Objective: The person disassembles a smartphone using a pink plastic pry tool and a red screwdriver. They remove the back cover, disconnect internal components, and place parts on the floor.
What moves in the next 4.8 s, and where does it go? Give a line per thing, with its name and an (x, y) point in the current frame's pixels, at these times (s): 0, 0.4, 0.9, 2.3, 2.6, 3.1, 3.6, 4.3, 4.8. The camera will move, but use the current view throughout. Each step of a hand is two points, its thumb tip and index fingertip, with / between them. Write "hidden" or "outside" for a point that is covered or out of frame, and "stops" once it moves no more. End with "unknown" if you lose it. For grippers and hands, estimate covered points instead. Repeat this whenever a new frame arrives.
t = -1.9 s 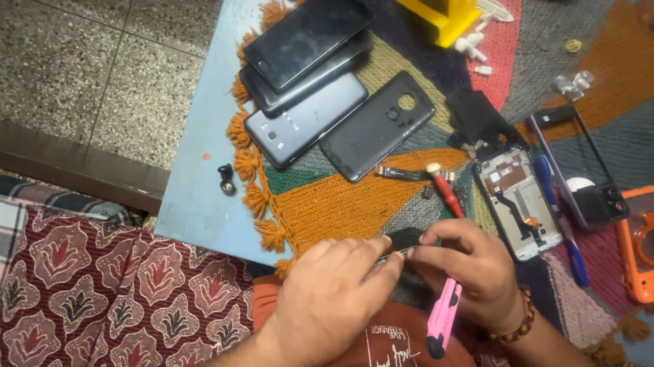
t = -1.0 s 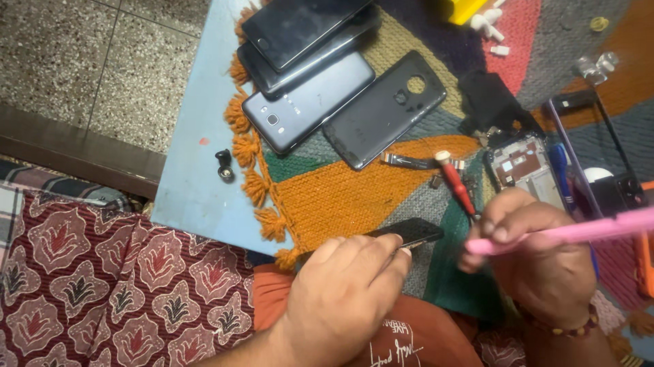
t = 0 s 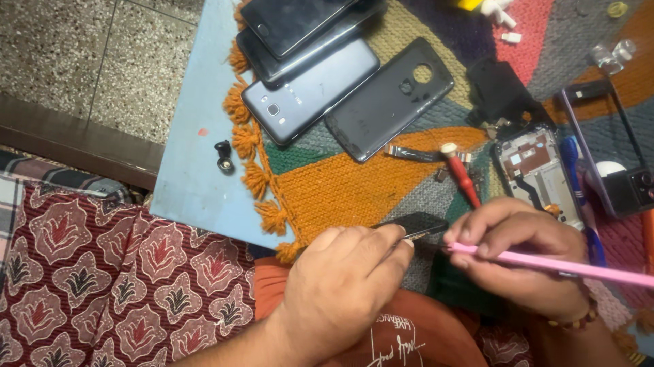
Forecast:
pink utility knife: (557, 265) (550, 263) (547, 270) (549, 274) (549, 277) (548, 276) (547, 275) (549, 268) (552, 261)
right hand: (464, 262)/(483, 254) (457, 252)/(478, 247) (452, 254)/(475, 254) (460, 250)/(487, 251) (455, 251)/(484, 254) (457, 252)/(484, 254) (457, 256)/(482, 255) (463, 252)/(485, 247) (464, 248)/(489, 247)

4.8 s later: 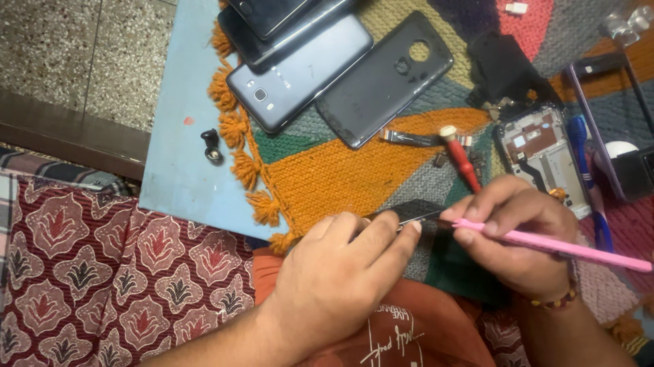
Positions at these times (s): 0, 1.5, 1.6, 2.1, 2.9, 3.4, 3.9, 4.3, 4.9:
pink utility knife: (557, 247) (437, 275) (436, 276) (433, 278) (466, 272) (583, 289) (513, 298) (568, 270) (458, 215)
phone display assembly with silver backing: (409, 212) (415, 207) (415, 207) (416, 209) (414, 210) (403, 214) (394, 213) (365, 217) (369, 215)
left hand: (391, 263)/(413, 221) (394, 255)/(403, 223) (395, 257)/(404, 225) (399, 259)/(407, 226) (391, 251)/(400, 227) (390, 203)/(388, 181) (362, 226)/(376, 204) (329, 246)/(321, 206) (338, 254)/(340, 203)
right hand: (465, 234)/(491, 233) (429, 226)/(435, 217) (429, 227)/(433, 220) (429, 233)/(434, 224) (450, 222)/(468, 204) (535, 231)/(513, 206) (484, 247)/(473, 215) (565, 239)/(502, 234) (453, 224)/(467, 201)

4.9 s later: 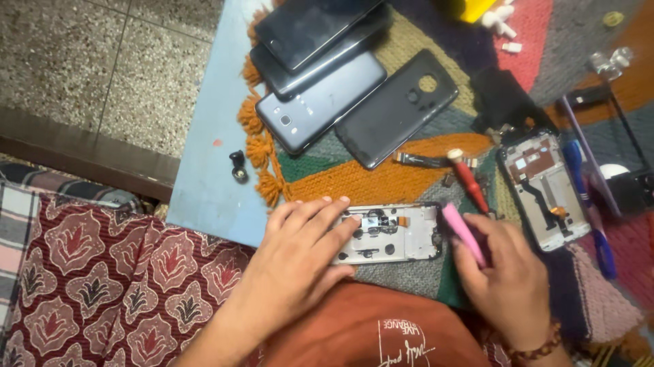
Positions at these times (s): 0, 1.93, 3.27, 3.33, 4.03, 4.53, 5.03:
pink utility knife: (464, 234) (448, 236) (563, 169) (557, 169) (438, 247) (499, 218) (534, 161)
phone display assembly with silver backing: (378, 233) (367, 236) (496, 140) (494, 136) (469, 152) stops
smartphone with dark glossy screen: (317, 22) hidden outside outside outside hidden hidden
black smartphone body: (323, 61) (323, 61) (396, 218) (399, 228) stops
glossy black back cover: hidden hidden (409, 219) (412, 228) (404, 224) (412, 195) (431, 160)
right hand: (459, 243)/(471, 220) (445, 246)/(457, 226) (501, 191)/(534, 152) (500, 187)/(533, 149) (438, 272)/(432, 221) (467, 224)/(454, 202) (497, 164)/(497, 150)

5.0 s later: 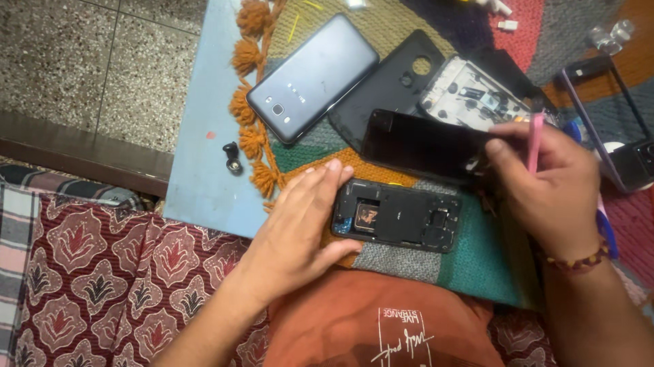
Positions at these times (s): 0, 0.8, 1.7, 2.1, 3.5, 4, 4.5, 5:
pink utility knife: (534, 143) (509, 195) (384, 223) (380, 219) (385, 199) (385, 207) (469, 170) (418, 192)
black smartphone body: (396, 215) (399, 216) (372, 204) (370, 203) (374, 220) (374, 223) (394, 214) (386, 213)
glossy black back cover: (429, 146) (486, 100) stops
left hand: (357, 250)/(335, 158) (359, 251)/(342, 165) (364, 243)/(350, 161) (363, 247)/(345, 159) (368, 250)/(345, 154) (361, 225)/(337, 146) (367, 227)/(333, 157) (365, 227)/(331, 160)
right hand: (497, 147)/(496, 133) (471, 196)/(476, 173) (374, 238)/(380, 210) (383, 246)/(379, 199) (386, 211)/(383, 194) (381, 212)/(380, 180) (428, 199)/(447, 145) (399, 217)/(411, 169)

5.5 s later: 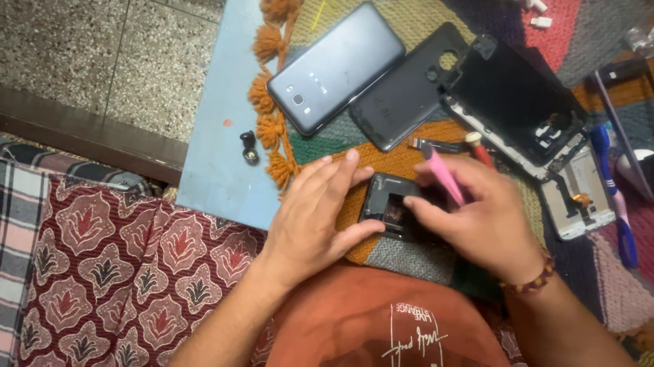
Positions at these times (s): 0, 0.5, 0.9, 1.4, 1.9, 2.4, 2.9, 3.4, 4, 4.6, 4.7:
pink utility knife: (446, 177) (481, 160) (479, 172) (481, 216) (574, 205) (485, 235) (447, 240) (444, 229) (463, 232) hidden hidden
black smartphone body: (401, 209) (416, 217) (419, 217) (413, 214) (420, 211) (423, 210) (407, 212) (399, 210) (394, 210) (397, 205) (397, 205)
small black speaker module: (386, 188) (408, 171) (439, 144) (425, 155) stops
black charging coil cover plate: (430, 217) (430, 217) (430, 217) (430, 217) (430, 217) (430, 217) (424, 209) (420, 211) (446, 225) (499, 228) (506, 228)
left hand: (380, 228)/(352, 149) (378, 225)/(362, 143) (379, 231)/(362, 145) (383, 247)/(374, 151) (382, 252)/(375, 160) (399, 254)/(411, 188) (384, 245)/(394, 178) (376, 243)/(388, 181) (374, 240)/(377, 173) (377, 237)/(382, 169) (377, 237)/(382, 169)
right hand: (409, 203)/(420, 168) (440, 180)/(442, 176) (459, 168)/(463, 157) (435, 229)/(448, 183) (503, 210)/(502, 194) (450, 242)/(467, 213) (424, 253)/(444, 215) (418, 249)/(433, 219) (432, 256)/(441, 227) (467, 248)/(478, 220) (470, 246)/(485, 216)

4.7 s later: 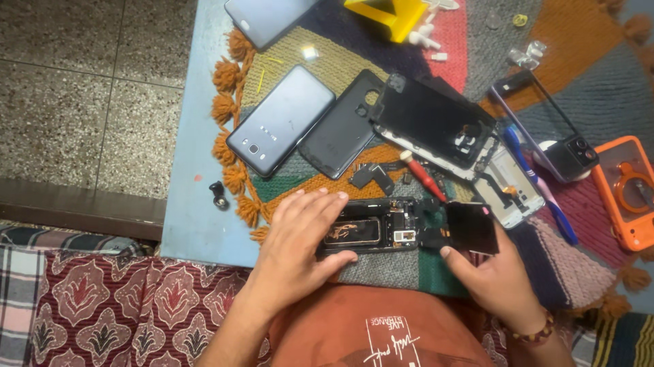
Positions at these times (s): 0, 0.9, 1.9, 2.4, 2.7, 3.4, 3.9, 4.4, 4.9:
pink utility knife: hidden (505, 194) (487, 215) (388, 218) (398, 209) (432, 170) (405, 231) (419, 231) (478, 199)
black charging coil cover plate: (464, 228) (471, 220) (500, 166) stops
narrow black plastic strip: (370, 205) (370, 205) (370, 205) (363, 208) (365, 205) (395, 166) (392, 173) stops
left hand: (352, 258)/(342, 196) (351, 261)/(342, 198) (354, 265)/(336, 190) (356, 264)/(336, 183) (355, 264)/(335, 183) (353, 262)/(326, 182) (333, 258)/(300, 178) (337, 255)/(306, 183) (338, 262)/(312, 188)
right hand: (445, 252)/(453, 221) (453, 230)/(462, 211) (441, 217)/(462, 194) (401, 233)/(389, 203) (402, 220)/(392, 195) (423, 176)/(421, 161) (404, 264)/(405, 208) (406, 264)/(404, 211) (450, 220)/(436, 213)

